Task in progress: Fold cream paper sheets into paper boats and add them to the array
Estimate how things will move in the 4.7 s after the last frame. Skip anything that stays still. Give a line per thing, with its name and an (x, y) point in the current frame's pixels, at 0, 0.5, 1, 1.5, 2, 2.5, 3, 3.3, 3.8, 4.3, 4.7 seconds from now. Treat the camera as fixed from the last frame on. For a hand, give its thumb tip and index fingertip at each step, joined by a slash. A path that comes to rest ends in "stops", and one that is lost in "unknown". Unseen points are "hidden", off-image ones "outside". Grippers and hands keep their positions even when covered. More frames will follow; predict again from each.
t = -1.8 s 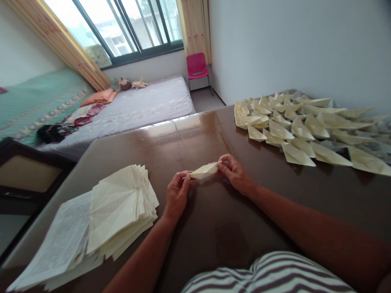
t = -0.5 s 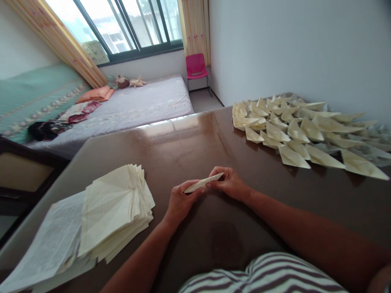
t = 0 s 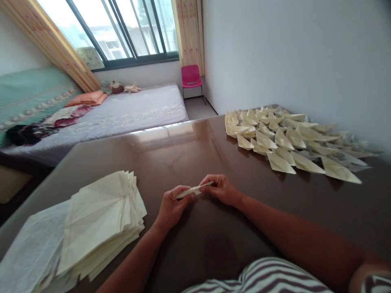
cream paper boat: (194, 190) (197, 190) (193, 192) (232, 168) (372, 143) (278, 146) stops
cream paper sheet: (95, 215) (95, 215) (95, 215) (95, 215) (95, 215) (95, 215) (95, 215) (95, 215) (91, 210) (92, 209) (167, 185)
left hand: (194, 195)/(193, 193) (197, 200)/(192, 184) (197, 199)/(193, 181) (191, 189)/(185, 175) (192, 191)/(188, 178) (192, 192)/(191, 182) (192, 195)/(198, 193) (193, 201)/(196, 199) (125, 202)/(108, 189) (113, 210)/(113, 212) (166, 191)/(172, 191)
right hand: (200, 190)/(201, 190) (207, 192)/(199, 180) (206, 191)/(196, 184) (242, 174)/(232, 170) (334, 157)/(338, 154) (326, 155)/(329, 152) (201, 184)/(194, 180) (200, 184)/(193, 180) (201, 185)/(194, 181) (201, 185)/(194, 181) (199, 187)/(196, 165)

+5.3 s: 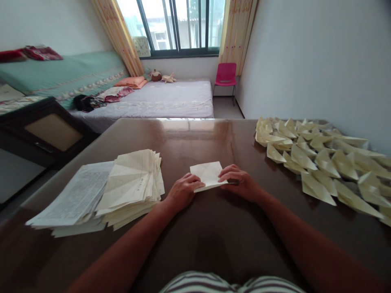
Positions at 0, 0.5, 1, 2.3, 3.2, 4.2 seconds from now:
left hand: (199, 187)/(206, 187) (197, 180)/(193, 160) (197, 181)/(200, 174) (208, 193)/(212, 185) (205, 190)/(206, 176) (196, 181)/(201, 177)
right hand: (223, 187)/(220, 184) (220, 173)/(221, 164) (221, 174)/(217, 174) (215, 191)/(211, 183) (209, 192)/(208, 171) (223, 179)/(219, 178)

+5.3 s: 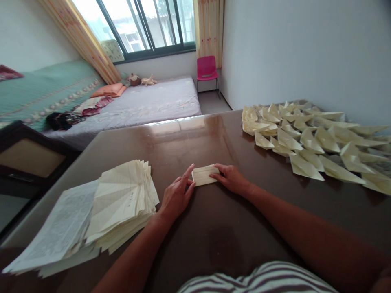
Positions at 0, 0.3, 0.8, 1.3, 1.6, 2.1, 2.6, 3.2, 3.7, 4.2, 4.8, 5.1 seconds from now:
cream paper sheet: (205, 175) (204, 174) (203, 175) (202, 175) (202, 175) (202, 172) (204, 173) (203, 174) (203, 175) (202, 176) (200, 169) (205, 178)
left hand: (193, 184)/(192, 166) (195, 186)/(199, 180) (196, 186)/(199, 182) (198, 186)/(198, 184) (201, 190)/(203, 181) (202, 192)/(203, 183) (200, 192)/(203, 183) (197, 191)/(201, 185) (196, 188)/(196, 185) (196, 186)/(196, 170) (191, 180)/(193, 172) (190, 178)/(192, 170)
right hand: (210, 175)/(209, 172) (211, 173)/(210, 162) (212, 173)/(210, 173) (211, 173)/(210, 173) (211, 172)/(210, 173) (207, 187)/(198, 178) (204, 212)/(208, 181) (200, 206)/(200, 181) (204, 203)/(200, 177) (207, 186)/(205, 169) (212, 171)/(213, 153) (213, 171)/(211, 164)

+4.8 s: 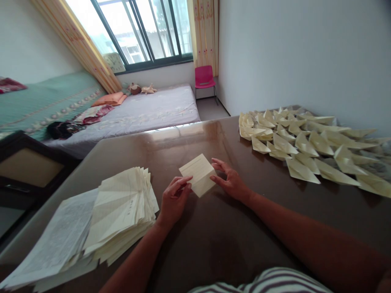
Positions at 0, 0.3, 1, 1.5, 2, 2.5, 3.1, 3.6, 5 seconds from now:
cream paper sheet: (199, 175) (205, 183) (204, 181) (204, 182) (202, 179) (200, 177) stops
left hand: (191, 186)/(193, 178) (190, 184)/(192, 176) (197, 195)/(203, 188) (197, 194)/(201, 187) (197, 195)/(203, 188) (196, 195)/(203, 190) (195, 194)/(202, 191) (194, 193)/(200, 191) (196, 195)/(203, 186)
right hand: (211, 177)/(212, 158) (213, 176)/(210, 169) (222, 176)/(211, 172) (221, 179)/(209, 175) (217, 179)/(212, 180) (212, 191)/(207, 191) (211, 190)/(209, 190) (208, 179)/(210, 181) (207, 177)/(210, 178)

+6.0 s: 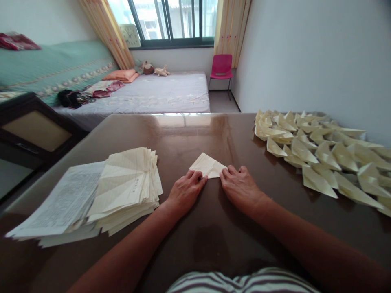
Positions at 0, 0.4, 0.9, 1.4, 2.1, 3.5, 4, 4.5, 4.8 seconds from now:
left hand: (201, 186)/(209, 178) (201, 185)/(208, 177) (196, 182)/(200, 166) (201, 187)/(206, 178) (202, 186)/(206, 184) (200, 173)/(198, 176) (200, 173)/(198, 175) (201, 173)/(199, 174) (203, 176)/(205, 174)
right hand: (225, 182)/(222, 180) (221, 183)/(218, 182) (215, 174)/(209, 170) (214, 175)/(208, 169) (211, 184)/(209, 181) (217, 178)/(212, 174) (219, 180)/(209, 181) stops

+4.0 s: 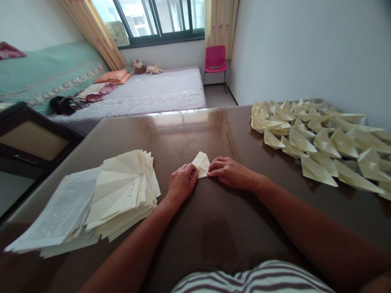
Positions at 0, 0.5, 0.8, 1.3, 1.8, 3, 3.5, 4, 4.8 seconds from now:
cream paper sheet: (201, 164) (201, 164) (201, 164) (201, 164) (200, 166) (209, 182) stops
left hand: (197, 171)/(196, 173) (198, 172)/(197, 173) (201, 175)/(203, 172) (204, 180)/(206, 170) (202, 177)/(203, 178) (200, 184)/(206, 179) (205, 193)/(210, 185) (201, 194)/(208, 187) (204, 196)/(207, 185)
right hand: (217, 177)/(207, 179) (217, 178)/(207, 179) (217, 177)/(206, 179) (218, 176)/(208, 178) (213, 175)/(212, 175) (216, 184)/(211, 183) (219, 185)/(214, 183) (220, 186)/(215, 184) (232, 187)/(216, 181)

